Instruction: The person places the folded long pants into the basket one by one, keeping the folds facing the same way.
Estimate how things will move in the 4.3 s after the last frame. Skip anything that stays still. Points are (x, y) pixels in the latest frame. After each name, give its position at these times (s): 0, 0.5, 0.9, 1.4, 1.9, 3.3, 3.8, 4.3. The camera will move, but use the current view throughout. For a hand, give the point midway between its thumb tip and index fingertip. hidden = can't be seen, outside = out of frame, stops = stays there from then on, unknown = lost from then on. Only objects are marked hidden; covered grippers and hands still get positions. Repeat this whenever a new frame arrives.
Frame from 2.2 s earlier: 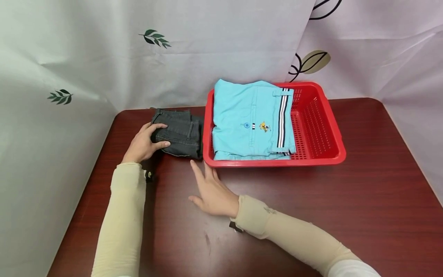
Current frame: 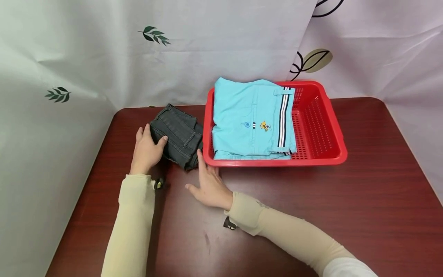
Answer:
left hand: (150, 128) (158, 136) (158, 136) (158, 134) (157, 132) (153, 139) stops
right hand: (187, 167) (188, 156) (186, 160) (177, 172) (174, 173) (184, 156) (186, 146) (185, 147)

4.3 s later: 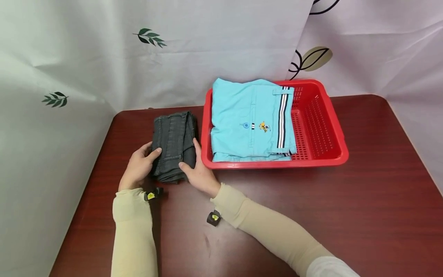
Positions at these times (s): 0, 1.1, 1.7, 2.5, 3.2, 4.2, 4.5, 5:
folded dark gray pants: (174, 146) (163, 144) (162, 138) (175, 131) (186, 127) (203, 117) (209, 117) (220, 115)
left hand: (151, 143) (140, 141) (138, 137) (149, 132) (159, 127) (181, 117) (185, 115) (196, 110)
right hand: (183, 149) (172, 154) (173, 151) (192, 143) (203, 136) (225, 122) (230, 119) (239, 116)

